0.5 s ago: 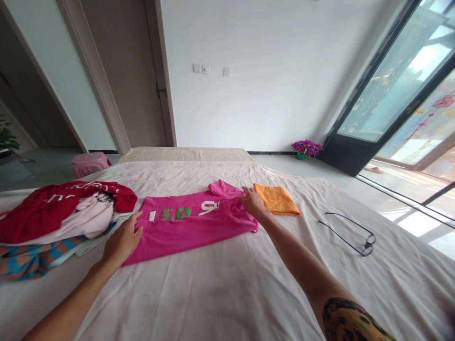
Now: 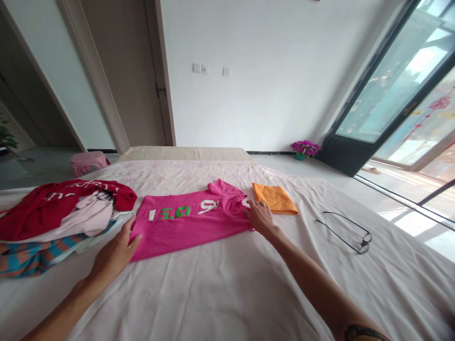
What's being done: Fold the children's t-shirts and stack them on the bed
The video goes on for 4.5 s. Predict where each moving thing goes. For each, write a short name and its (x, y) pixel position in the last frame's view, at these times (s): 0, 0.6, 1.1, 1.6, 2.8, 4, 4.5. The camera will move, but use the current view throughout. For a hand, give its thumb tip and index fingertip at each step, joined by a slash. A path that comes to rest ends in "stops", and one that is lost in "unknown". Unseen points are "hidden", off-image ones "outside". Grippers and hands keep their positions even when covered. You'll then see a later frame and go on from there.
bright pink t-shirt: (191, 222) (191, 223) (192, 223) (193, 224) (194, 229) (192, 233) (193, 233)
left hand: (138, 233)/(134, 218) (150, 236)/(156, 228) (168, 248)/(172, 228) (158, 220)/(159, 214) (148, 219)/(148, 217) (137, 235)/(140, 232) (131, 246)/(137, 245)
right hand: (245, 209)/(246, 203) (245, 211)/(241, 210) (226, 218)/(224, 205) (234, 195)/(230, 195) (241, 197)/(236, 194) (244, 213)/(236, 212) (246, 230)/(245, 232)

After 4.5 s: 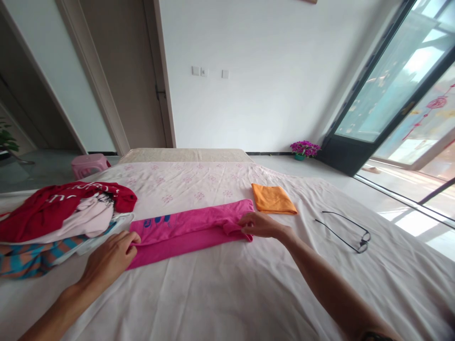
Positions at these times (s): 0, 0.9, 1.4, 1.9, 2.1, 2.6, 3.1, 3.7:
left hand: (131, 246)/(137, 245) (141, 246)/(148, 245) (133, 250)/(145, 245) (137, 248)/(147, 245) (137, 248)/(147, 246) (141, 246)/(148, 243) (138, 249)/(151, 243) (180, 230)/(182, 216)
right hand: (245, 229)/(244, 231) (234, 224)/(233, 223) (246, 239)/(230, 225) (252, 225)/(246, 227) (258, 210)/(254, 207) (251, 197)/(250, 187) (250, 206)/(248, 197) (217, 233)/(213, 216)

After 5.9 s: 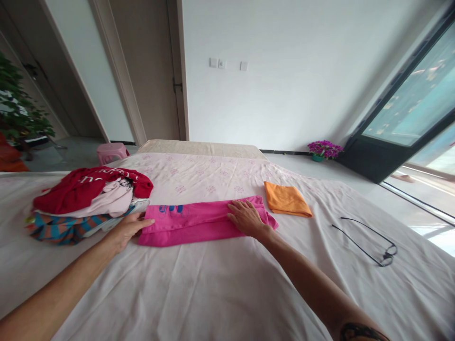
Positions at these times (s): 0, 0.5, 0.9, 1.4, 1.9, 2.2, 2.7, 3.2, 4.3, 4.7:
bright pink t-shirt: (206, 222) (205, 223) (208, 220) (221, 219) (225, 220) (229, 219) (229, 219) (231, 220) (201, 223) (202, 223)
left hand: (158, 220)/(156, 215) (155, 219)/(147, 204) (166, 205)/(160, 191) (197, 199)/(189, 186) (208, 211)/(214, 198) (214, 214)/(216, 203) (215, 219)/(215, 205) (207, 210)/(200, 197) (203, 226)/(203, 209) (203, 226)/(203, 210)
right hand: (229, 215)/(227, 205) (197, 224)/(197, 207) (198, 224)/(198, 207) (218, 196)/(209, 197) (220, 210)/(218, 205) (230, 208)/(225, 199) (224, 219)/(224, 204) (246, 201)/(244, 194) (234, 216)/(233, 204) (234, 216)/(233, 204)

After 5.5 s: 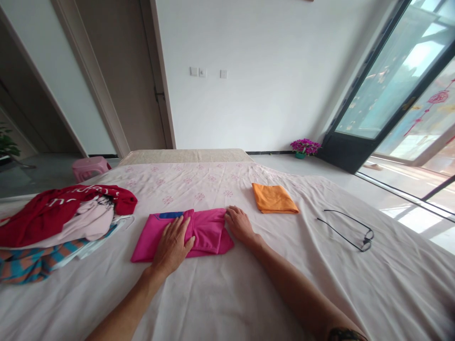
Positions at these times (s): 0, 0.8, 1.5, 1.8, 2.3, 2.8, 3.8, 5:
bright pink t-shirt: (189, 234) (189, 233) (189, 232) (185, 232) (182, 234) (187, 227) (210, 230) (208, 230)
left hand: (192, 236)/(190, 219) (188, 237)/(190, 218) (192, 245)/(196, 226) (185, 244)/(192, 230) (153, 230)/(150, 226) (178, 207)/(179, 201) (211, 225)/(209, 212) (221, 260)/(222, 235)
right hand: (227, 215)/(226, 210) (218, 210)/(216, 203) (205, 229)/(206, 213) (195, 231)/(196, 212) (189, 241)/(189, 225) (188, 243)/(187, 229) (218, 222)/(217, 216) (221, 211)/(219, 202)

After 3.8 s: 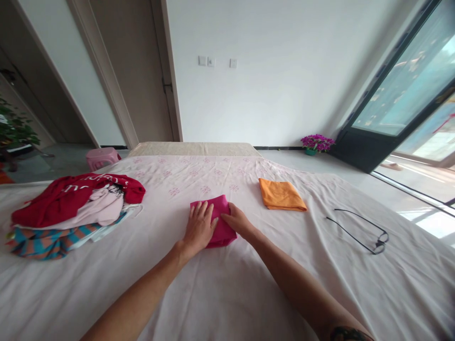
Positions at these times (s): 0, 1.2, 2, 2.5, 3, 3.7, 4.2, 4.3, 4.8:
bright pink t-shirt: (215, 223) (213, 224) (214, 227) (248, 202) (284, 192) stops
left hand: (216, 218)/(214, 205) (225, 253)/(227, 228) (218, 272)/(226, 261) (198, 241)/(207, 237) (201, 240)/(209, 237) (203, 242)/(211, 240) (202, 245)/(212, 244) (202, 245)/(212, 244) (184, 230)/(194, 227)
right hand: (223, 216)/(222, 210) (227, 205)/(224, 196) (212, 212)/(214, 213) (254, 189)/(253, 189) (289, 188)/(290, 191) (291, 187)/(291, 189) (268, 192)/(272, 183) unknown

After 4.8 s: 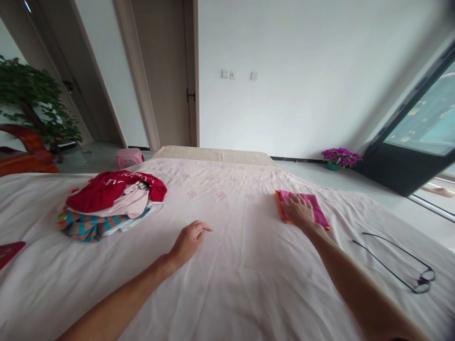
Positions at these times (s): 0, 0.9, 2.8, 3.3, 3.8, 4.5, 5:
red t-shirt with white lettering: (112, 189) (122, 182) (214, 178) (209, 230) (206, 231) (207, 242) (207, 238)
left hand: (201, 233)/(211, 231) (113, 166)/(113, 170) unknown
right hand: (284, 203)/(283, 197) (251, 223)/(247, 214) (272, 149)/(273, 142) (259, 249)/(248, 246) (240, 200)/(239, 190) (237, 214)/(235, 210) (238, 213)/(234, 213)

